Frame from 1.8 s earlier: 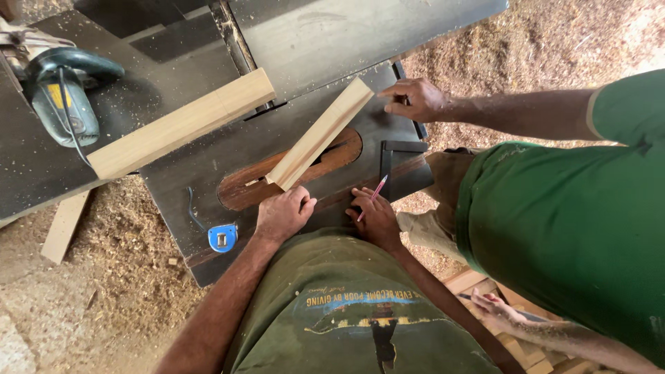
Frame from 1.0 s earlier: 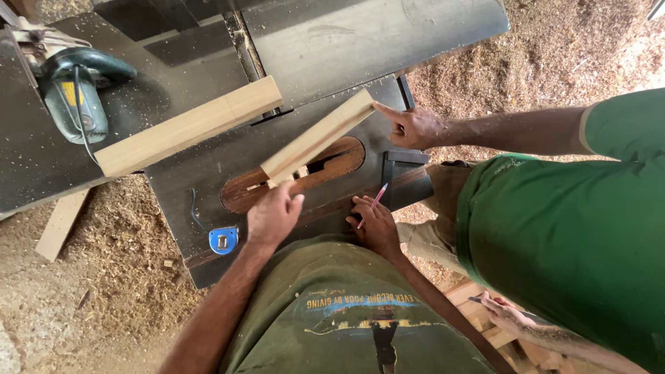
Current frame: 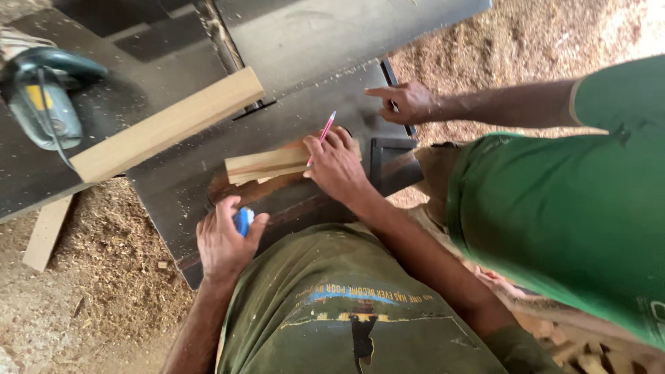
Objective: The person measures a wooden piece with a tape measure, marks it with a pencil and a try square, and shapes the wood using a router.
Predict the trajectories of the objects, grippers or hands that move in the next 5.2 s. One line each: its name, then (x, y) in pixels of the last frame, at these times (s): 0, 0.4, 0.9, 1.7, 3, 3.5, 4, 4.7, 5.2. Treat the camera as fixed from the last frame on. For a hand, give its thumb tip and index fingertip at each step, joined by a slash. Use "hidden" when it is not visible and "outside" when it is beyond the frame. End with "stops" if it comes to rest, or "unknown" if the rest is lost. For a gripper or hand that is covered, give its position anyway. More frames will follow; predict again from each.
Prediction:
blue tape measure: (242, 221) (313, 210) (274, 199) (221, 179) (390, 159) (384, 152) (383, 152) (386, 151) (328, 184)
pink pencil: (322, 137) (345, 189) (383, 180) (390, 160) (399, 131) (389, 128) (388, 129) (391, 127) (367, 149)
left hand: (265, 216)/(237, 195) (342, 231)/(308, 169) (277, 196)/(275, 193) (233, 170)/(229, 168) (258, 166)/(256, 170) (244, 166)/(232, 163) (228, 162)/(225, 160) (231, 161)/(228, 160) (315, 186)/(303, 166)
right hand: (306, 172)/(309, 142) (322, 215)/(323, 200) (355, 192)/(362, 183) (367, 164)/(379, 161) (377, 163)/(379, 152) (371, 159)/(372, 150) (367, 160)/(369, 149) (370, 160)/(372, 148) (333, 175)/(340, 171)

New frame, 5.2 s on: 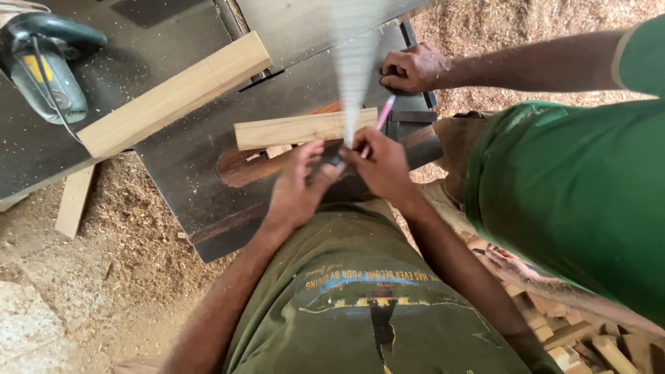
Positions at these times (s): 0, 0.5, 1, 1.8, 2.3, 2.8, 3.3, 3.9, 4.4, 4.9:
blue tape measure: (337, 162) (261, 153) (238, 135) (237, 139) stops
pink pencil: (379, 125) (422, 153) (418, 155) (370, 149) (368, 149) (366, 155) (394, 134) stops
left hand: (323, 165)/(311, 142) (277, 144)/(268, 143) (261, 135)/(251, 133) (262, 137)/(252, 135) (263, 138)/(252, 136) (262, 138)/(251, 136) (262, 139)/(254, 136) stops
right hand: (343, 153)/(350, 148) (389, 152)/(399, 144) (411, 142)/(405, 134) (358, 137)/(363, 138) (360, 139)/(359, 138) (358, 140)/(358, 135) (376, 124)/(383, 123) stops

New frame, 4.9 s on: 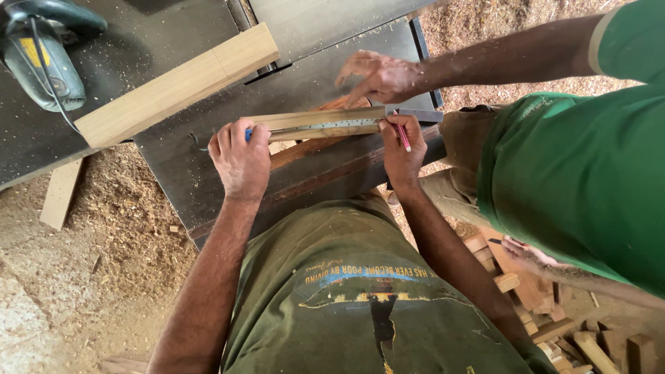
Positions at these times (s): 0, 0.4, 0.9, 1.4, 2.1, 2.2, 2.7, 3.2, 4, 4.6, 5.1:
short pale wooden piece with dark grain: (313, 124) (313, 124) (313, 124) (313, 124) (313, 124) (313, 124) (313, 124) (313, 124) (326, 132) (334, 139) (332, 138)
blue tape measure: (247, 134) (249, 135) (249, 134) (250, 132) (248, 133) (249, 133) (268, 174) (261, 177) (249, 183) stops
pink pencil: (402, 133) (395, 166) (391, 160) (374, 158) (394, 166) (397, 170) (423, 159) (422, 138) (439, 178) (392, 178) (389, 183)
black try square: (412, 114) (412, 114) (412, 114) (412, 114) (412, 114) (412, 114) (412, 114) (407, 134) (443, 158) (411, 153) (384, 144)
left hand: (265, 135)/(263, 131) (263, 134)/(264, 131) (264, 134)/(263, 130) (267, 134)/(263, 130) (263, 136)/(263, 129) (265, 135)/(263, 130) (284, 171)/(272, 162) (296, 160)/(280, 137) (323, 146)/(320, 117) (364, 151)/(353, 122) (349, 123)/(339, 112)
right hand: (385, 124)/(391, 122) (382, 157)/(388, 150) (378, 155)/(383, 146) (359, 155)/(362, 144) (378, 160)/(383, 153) (383, 164)/(388, 157) (406, 153)/(414, 145) (388, 153)/(407, 142) (419, 175)/(434, 169) (374, 177)/(388, 173) (381, 174)/(373, 171)

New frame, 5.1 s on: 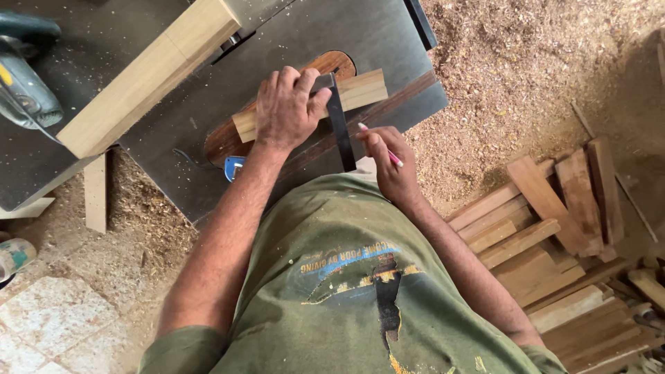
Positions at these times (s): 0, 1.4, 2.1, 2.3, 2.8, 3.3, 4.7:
short pale wooden piece with dark grain: (311, 106) (311, 105) (311, 105) (311, 105) (309, 104) (309, 101) (325, 100)
pink pencil: (381, 145) (369, 135) (366, 134) (362, 129) (360, 118) (373, 124) (381, 154)
left hand: (326, 86)/(314, 75) (326, 84)/(311, 73) (327, 84)/(311, 72) (327, 84)/(311, 72) (326, 85)/(311, 72) (325, 84)/(312, 73) (326, 82)/(320, 62)
right hand: (371, 137)/(363, 135) (359, 129)/(364, 128) (355, 128)/(361, 127) (349, 122)/(357, 119) (348, 110)/(354, 109) (357, 119)/(366, 118) (367, 142)/(367, 129)

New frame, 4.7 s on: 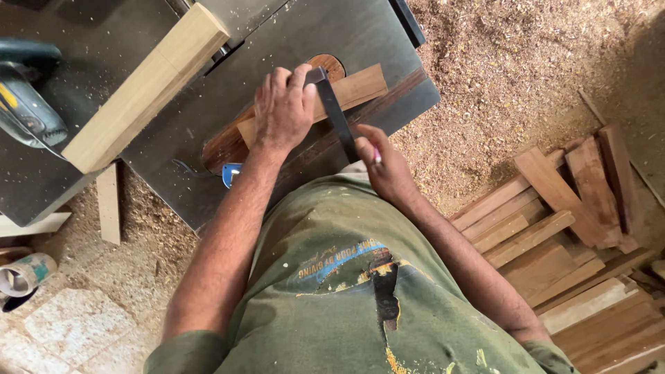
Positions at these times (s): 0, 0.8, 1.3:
pink pencil: (374, 155) (371, 138) (381, 136)
left hand: (314, 86)/(307, 67) (322, 87)/(310, 74) (330, 83)/(316, 74)
right hand: (359, 143)/(359, 131) (365, 132)/(367, 132) (374, 131)/(377, 130)

